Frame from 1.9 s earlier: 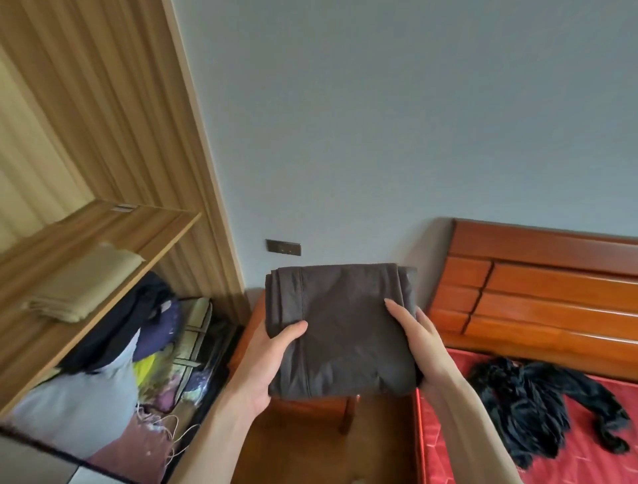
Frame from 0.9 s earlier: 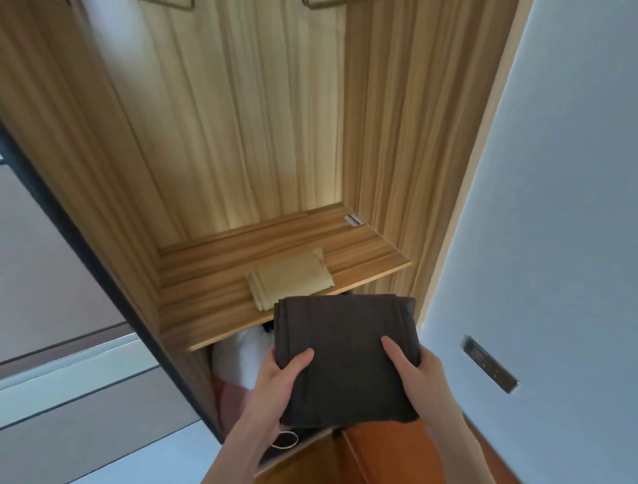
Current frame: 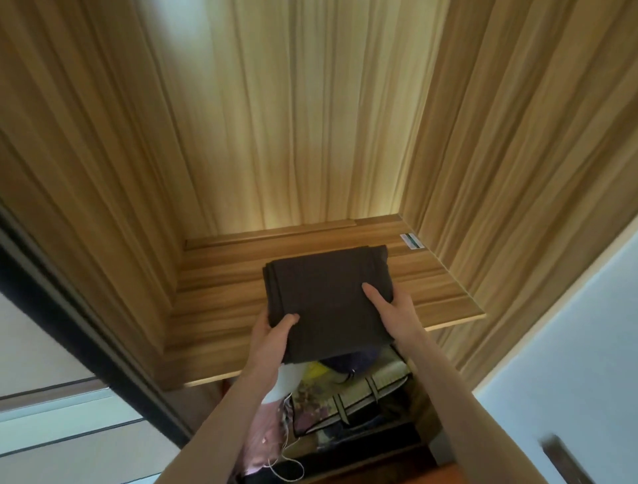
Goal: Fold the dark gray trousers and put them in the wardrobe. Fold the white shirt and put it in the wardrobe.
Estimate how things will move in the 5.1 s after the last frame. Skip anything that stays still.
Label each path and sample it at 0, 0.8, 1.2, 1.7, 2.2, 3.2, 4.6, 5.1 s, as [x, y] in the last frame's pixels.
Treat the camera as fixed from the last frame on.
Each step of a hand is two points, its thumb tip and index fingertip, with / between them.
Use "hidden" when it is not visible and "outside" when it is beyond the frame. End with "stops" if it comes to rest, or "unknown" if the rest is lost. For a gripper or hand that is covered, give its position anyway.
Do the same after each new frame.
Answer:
left hand: [296, 314]/[287, 299] [299, 309]/[279, 299] [312, 309]/[303, 297] [322, 307]/[314, 292] [406, 391]/[412, 356] unknown
right hand: [363, 285]/[366, 284] [355, 289]/[371, 283] [349, 300]/[356, 281] [372, 314]/[387, 293] [486, 448]/[544, 436] unknown

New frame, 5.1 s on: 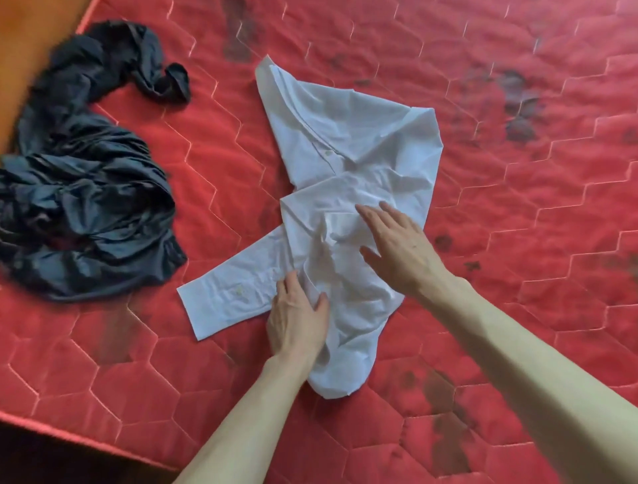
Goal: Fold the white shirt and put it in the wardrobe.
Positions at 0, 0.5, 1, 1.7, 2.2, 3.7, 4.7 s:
white shirt: [344, 225] [345, 228] [333, 223] [398, 196] outside hidden hidden
left hand: [325, 291]/[298, 272] [317, 272]/[319, 281] [428, 287]/[448, 289] unknown
right hand: [363, 246]/[362, 202] [392, 255]/[387, 250] [457, 240]/[379, 144] unknown

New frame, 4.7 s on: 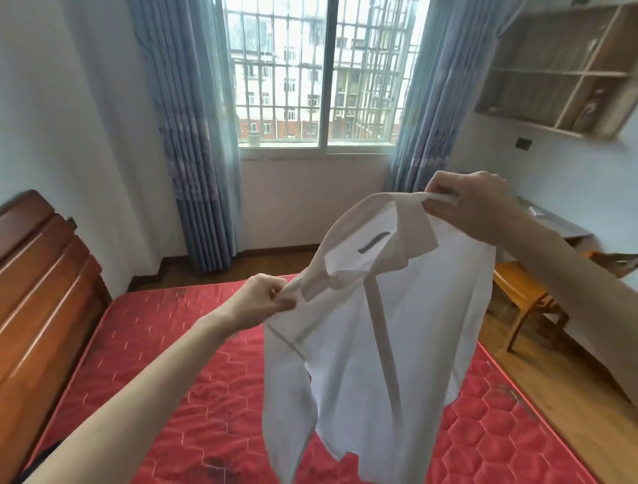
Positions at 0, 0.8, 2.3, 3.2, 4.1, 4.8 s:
white shirt: [374, 339] [376, 294] [355, 453] [327, 443] [335, 446] [341, 419]
left hand: [294, 304]/[282, 310] [297, 202]/[275, 231] [286, 412]/[278, 421] [271, 375]/[268, 374] [352, 432]/[343, 413] [382, 389]/[380, 375]
right hand: [422, 199]/[428, 199] [435, 222]/[445, 222] [397, 384]/[410, 389] [354, 353]/[360, 352] [405, 422]/[410, 429] [442, 386]/[444, 391]

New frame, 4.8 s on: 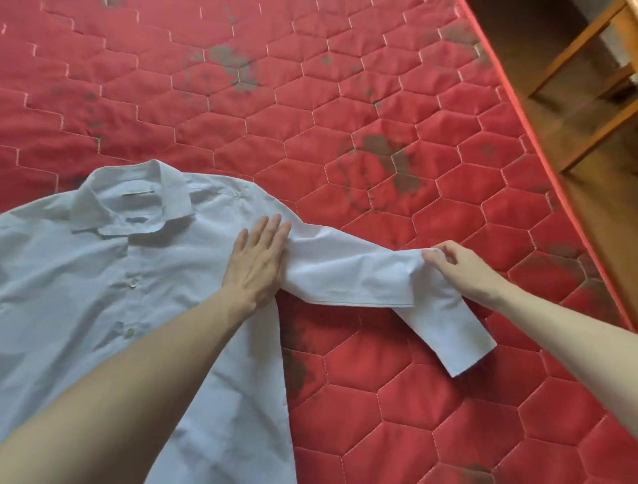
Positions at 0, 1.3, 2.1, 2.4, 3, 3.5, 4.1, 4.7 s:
white shirt: [140, 324] [166, 311] [141, 339] [91, 370] [75, 388] [132, 361] [136, 365] [83, 372]
left hand: [280, 250]/[284, 221] [347, 258]/[333, 228] [270, 277]/[260, 261] [179, 287]/[198, 298] [11, 268]/[32, 275] [10, 288]/[22, 288] outside outside
right hand: [423, 251]/[426, 258] [515, 252]/[530, 242] [427, 240]/[430, 247] [222, 237]/[233, 240] outside [218, 268]/[241, 239] [235, 252]/[267, 224] outside

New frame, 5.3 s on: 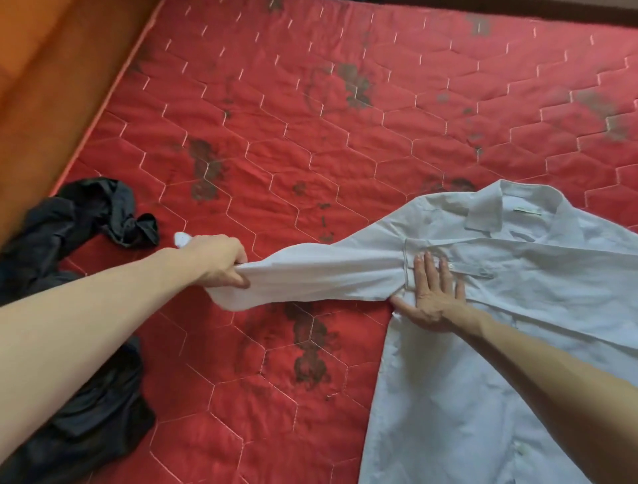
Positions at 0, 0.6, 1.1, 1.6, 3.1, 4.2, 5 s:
white shirt: [503, 349] [488, 343] [501, 345] [567, 374] [529, 382] [533, 422] [525, 404]
left hand: [247, 281]/[230, 279] [175, 278]/[167, 287] [227, 269]/[238, 269] [426, 220]/[428, 262] [404, 351]/[385, 359] outside outside
right hand: [389, 295]/[418, 258] [380, 311]/[418, 255] [359, 319]/[384, 250] [441, 269]/[430, 254] outside outside outside

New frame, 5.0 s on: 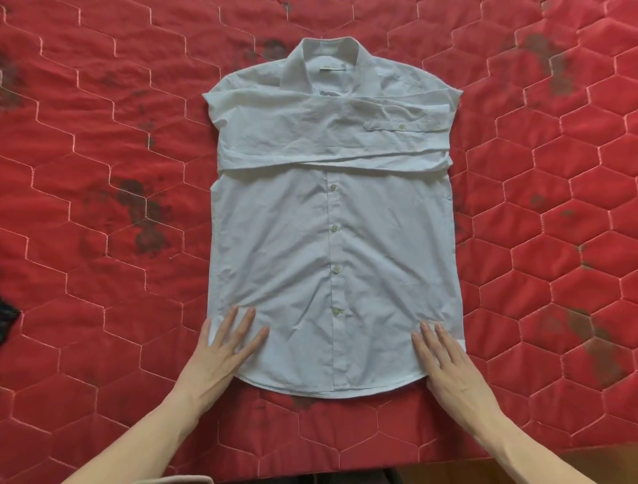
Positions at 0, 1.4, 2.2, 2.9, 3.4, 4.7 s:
white shirt: [335, 228] [334, 171] [331, 166] [332, 167] [332, 167] [337, 181]
left hand: [214, 362]/[258, 328] [221, 220]/[227, 219] [260, 230]/[255, 210] [322, 239]/[324, 210] [253, 223]/[245, 192] [201, 261]/[237, 224]
right hand: [445, 375]/[421, 335] [450, 207]/[447, 205] [408, 222]/[406, 200] [335, 226]/[331, 195] [412, 210]/[426, 184] [481, 278]/[452, 253]

